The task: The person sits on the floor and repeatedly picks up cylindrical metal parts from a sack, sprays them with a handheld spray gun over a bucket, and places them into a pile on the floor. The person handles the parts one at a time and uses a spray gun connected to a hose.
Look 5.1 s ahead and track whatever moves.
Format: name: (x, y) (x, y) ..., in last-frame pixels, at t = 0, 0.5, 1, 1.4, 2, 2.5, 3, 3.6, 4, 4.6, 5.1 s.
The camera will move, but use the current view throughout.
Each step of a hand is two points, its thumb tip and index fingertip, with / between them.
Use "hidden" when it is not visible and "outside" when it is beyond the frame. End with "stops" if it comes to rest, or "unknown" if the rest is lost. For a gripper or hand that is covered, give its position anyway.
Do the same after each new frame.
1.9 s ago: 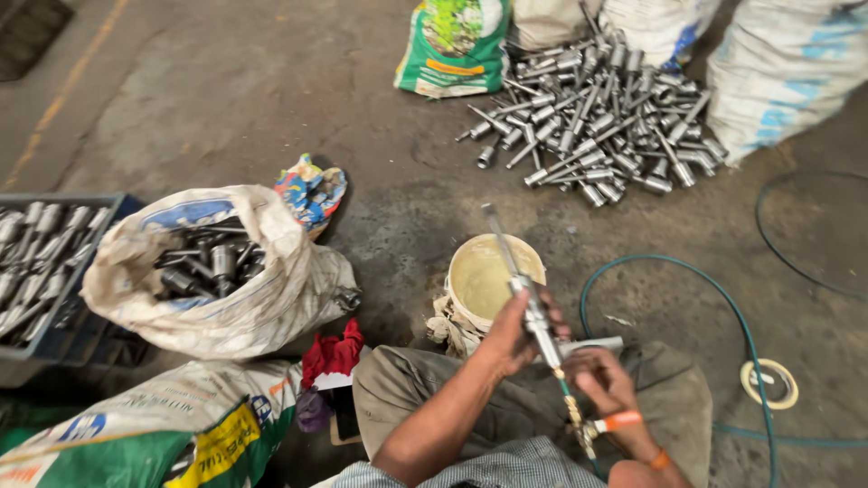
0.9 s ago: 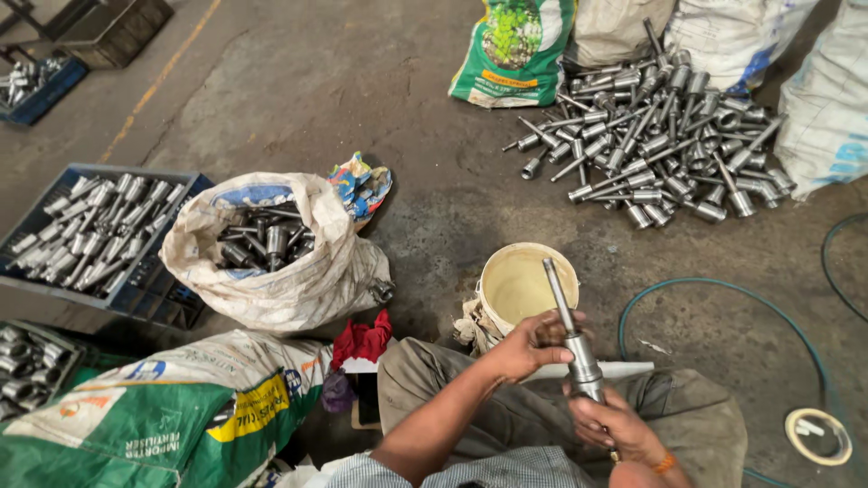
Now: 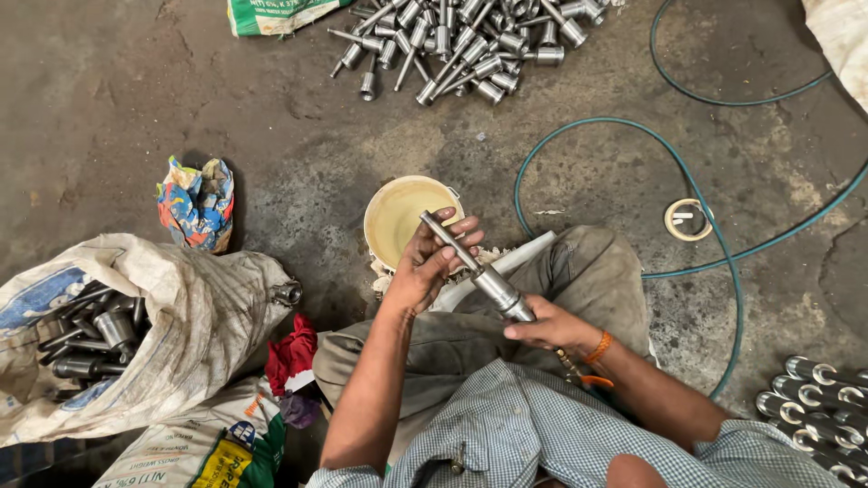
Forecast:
metal spray gun with orange lever and hose: (545, 336) (554, 332) (564, 305) (553, 279) (555, 272) (566, 261) (558, 266) (556, 271) (528, 294) (491, 318) (500, 315)
cylindrical steel part with shaft: (469, 260) (484, 251) (503, 209) (454, 27) hidden hidden hidden hidden hidden hidden hidden
cylindrical steel part with shaft: hidden hidden hidden hidden hidden hidden hidden hidden (220, 450) (394, 283) (413, 265)
left hand: (445, 250)/(446, 228) (467, 227)/(462, 214) (496, 168)/(489, 167) (473, 32)/(460, 12) (327, 367)/(325, 366) outside outside outside (242, 466)/(206, 483) (434, 276)/(439, 281) (367, 297)/(365, 245)
right hand: (506, 335)/(506, 322) (520, 331)/(518, 317) (533, 301)/(533, 289) (532, 281)/(529, 273) (534, 271)/(530, 266) (551, 257)/(549, 255) (540, 267)/(539, 259) (534, 274)/(537, 269) (504, 303)/(507, 296) (459, 319)/(450, 281) (465, 321)/(459, 298)

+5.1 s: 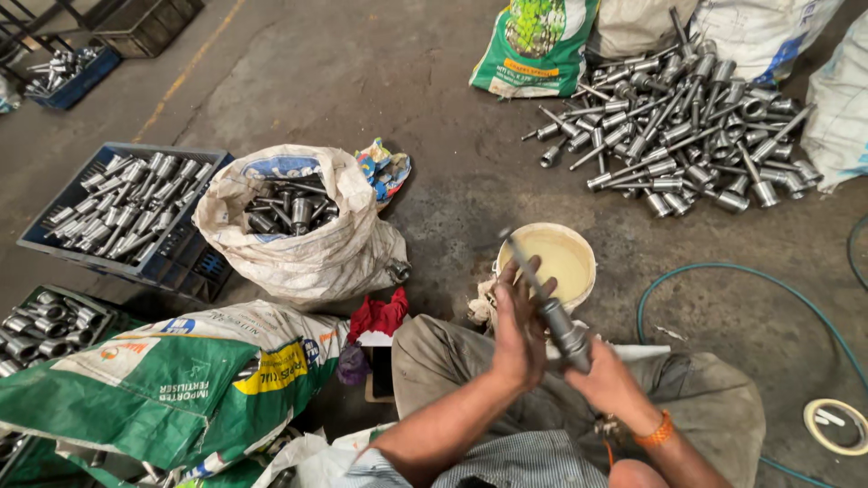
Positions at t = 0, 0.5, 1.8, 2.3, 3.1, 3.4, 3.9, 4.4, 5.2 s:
metal spray gun with orange lever and hose: (591, 385) (584, 414) (645, 377) (656, 392) (592, 384) (588, 375) (594, 375) (614, 352) (621, 318)
cylindrical steel part with shaft: (540, 291) (526, 324) (664, 288) (657, 302) (564, 300) (554, 299) (556, 303) (556, 291) (553, 275)
left hand: (500, 287)/(510, 254) (486, 286)/(500, 247) (624, 461)/(639, 436) (631, 390)/(625, 383) (579, 337)/(601, 355) (570, 328)/(595, 347) (572, 330)/(600, 347) (571, 323)/(603, 331) (562, 310)/(597, 309)
right hand: (554, 371)/(559, 347) (543, 409)/(543, 390) (627, 348)/(630, 347) (632, 374)/(636, 370) (576, 412)/(582, 358) (572, 403)/(573, 345) (576, 404)/(580, 345) (614, 354)/(606, 327) (647, 306)/(594, 315)

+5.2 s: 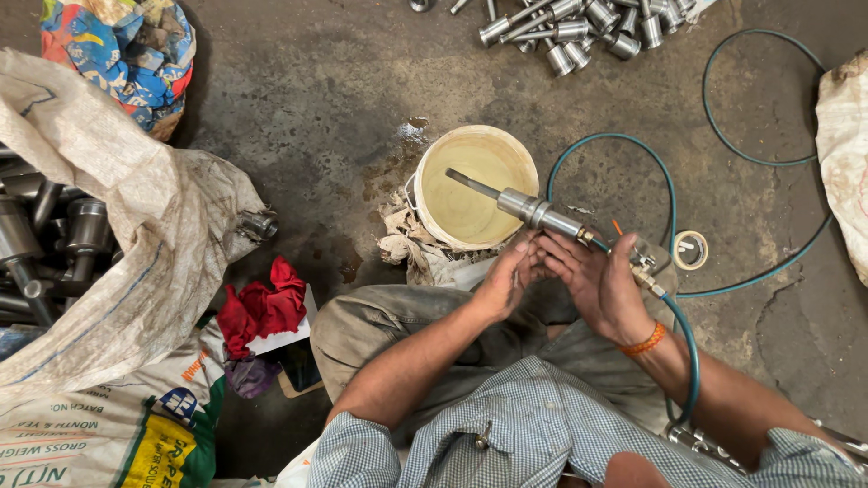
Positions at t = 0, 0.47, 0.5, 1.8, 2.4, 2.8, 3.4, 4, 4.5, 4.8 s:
metal spray gun with orange lever and hose: (590, 239) (569, 216) (568, 216) (558, 207) (576, 227) (547, 293) (617, 350) (583, 318) (565, 302) (567, 315)
cylindrical steel part with shaft: (498, 195) (485, 186) (485, 186) (481, 184) (493, 189) (481, 210) (666, 281) (563, 240) (528, 238) (539, 241)
left hand: (522, 242)/(549, 224) (512, 228)/(530, 229) (511, 227)/(527, 232) (505, 227)/(531, 205) (499, 221)/(536, 224) (489, 216)/(513, 227) (679, 363)/(693, 319) (602, 254)/(593, 219) (571, 249)/(540, 220) (579, 292)/(566, 238)
right hand: (635, 232)/(549, 233) (616, 207)/(538, 211) (614, 206)/(538, 209) (591, 195)/(528, 205) (618, 226)/(552, 214) (557, 325)/(568, 292) (628, 344)/(572, 339) (564, 303)/(553, 290) (535, 304)/(536, 285) (539, 313)/(536, 307)

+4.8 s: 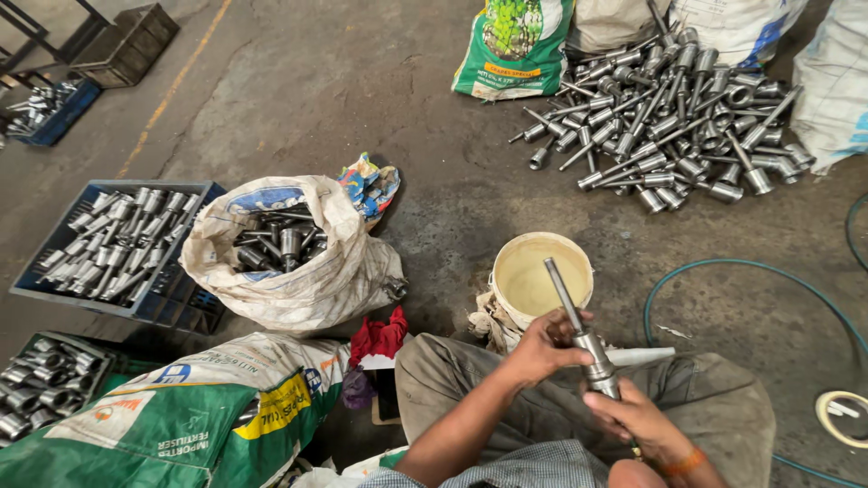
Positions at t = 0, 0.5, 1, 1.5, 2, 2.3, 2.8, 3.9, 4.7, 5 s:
metal spray gun with orange lever and hose: (617, 413) (617, 419) (638, 447) (670, 434) (683, 396) (683, 393) (674, 377) (696, 357) (678, 398) (664, 401)
cylindrical steel part with shaft: (578, 323) (571, 327) (595, 343) (640, 327) (665, 300) (666, 285) (696, 96) hidden hidden hidden
left hand: (593, 359)/(594, 318) (566, 363)/(563, 307) (593, 308)/(575, 304) (660, 293)/(638, 283) (671, 245)/(676, 249) (680, 240)/(671, 239) (710, 105)/(708, 87) (671, 446)/(666, 417) outside outside/(319, 476)
right hand: (583, 400)/(588, 399) (584, 403)/(587, 397) (597, 426)/(600, 412) (638, 413)/(635, 403) (657, 372)/(646, 367) (653, 372)/(652, 368) (651, 360)/(658, 361) (689, 338)/(688, 359) (667, 368)/(679, 395) (651, 375)/(657, 388)

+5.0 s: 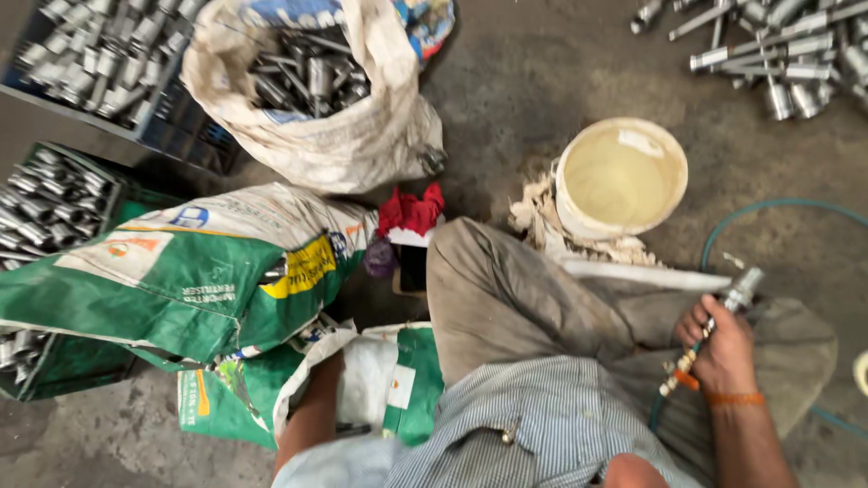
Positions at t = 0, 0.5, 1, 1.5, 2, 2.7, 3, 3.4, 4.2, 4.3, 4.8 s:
metal spray gun with orange lever and hose: (712, 325) (674, 319) (660, 314) (661, 340) (651, 348) (669, 329) (696, 331) (734, 322) (655, 303) (652, 321) (653, 310)
cylindrical steel part with shaft: hidden (357, 258) (573, 233) (628, 243) (631, 251) (644, 220) (729, 216) (829, 241) (651, 223) (648, 221) (638, 206)
left hand: (354, 343)/(342, 326) (383, 272)/(353, 253) (605, 232)/(621, 239) (669, 268)/(682, 277) (613, 239)/(634, 180) (650, 197)/(687, 197) (691, 210)/(686, 178) (703, 373)/(707, 353) (650, 242)/(671, 282) (641, 239)/(669, 279) (633, 219)/(660, 255)
right hand: (707, 298)/(708, 311) (646, 300)/(660, 319) (631, 308)/(657, 279) (623, 329)/(631, 298) (620, 337)/(628, 316) (633, 305)/(653, 290) (671, 300)/(681, 298) (727, 284)/(728, 306) (620, 342)/(645, 318) (586, 378)/(597, 361) (745, 367)/(694, 291)

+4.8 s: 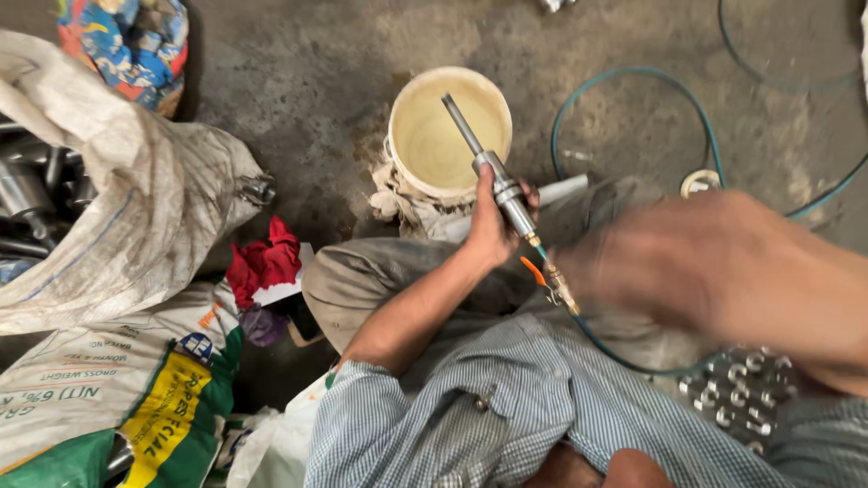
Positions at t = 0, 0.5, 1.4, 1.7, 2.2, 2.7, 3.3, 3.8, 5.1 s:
metal spray gun with orange lever and hose: (534, 241) (544, 235) (565, 184) (563, 171) (539, 151) (531, 147) (526, 146) (532, 223) (552, 240)
cylindrical steel part with shaft: (479, 152) (477, 156) (475, 140) (470, 133) (454, 128) (448, 127) (447, 127) (455, 153) (506, 165)
left hand: (480, 165)/(518, 189) (504, 180)/(525, 184) (503, 180)/(526, 175) (499, 180)/(525, 166) (487, 175)/(503, 146) (480, 175)/(492, 142) (479, 175)/(491, 143) (461, 161)/(487, 167) (547, 162)/(537, 156)
right hand: (634, 316)/(565, 267) (537, 276)/(534, 218) (614, 183)/(560, 168) (609, 160)/(553, 155) (583, 137)/(534, 139) (568, 126)/(523, 133) (557, 124)/(516, 134) (547, 257)/(544, 182) (523, 220)/(524, 204)

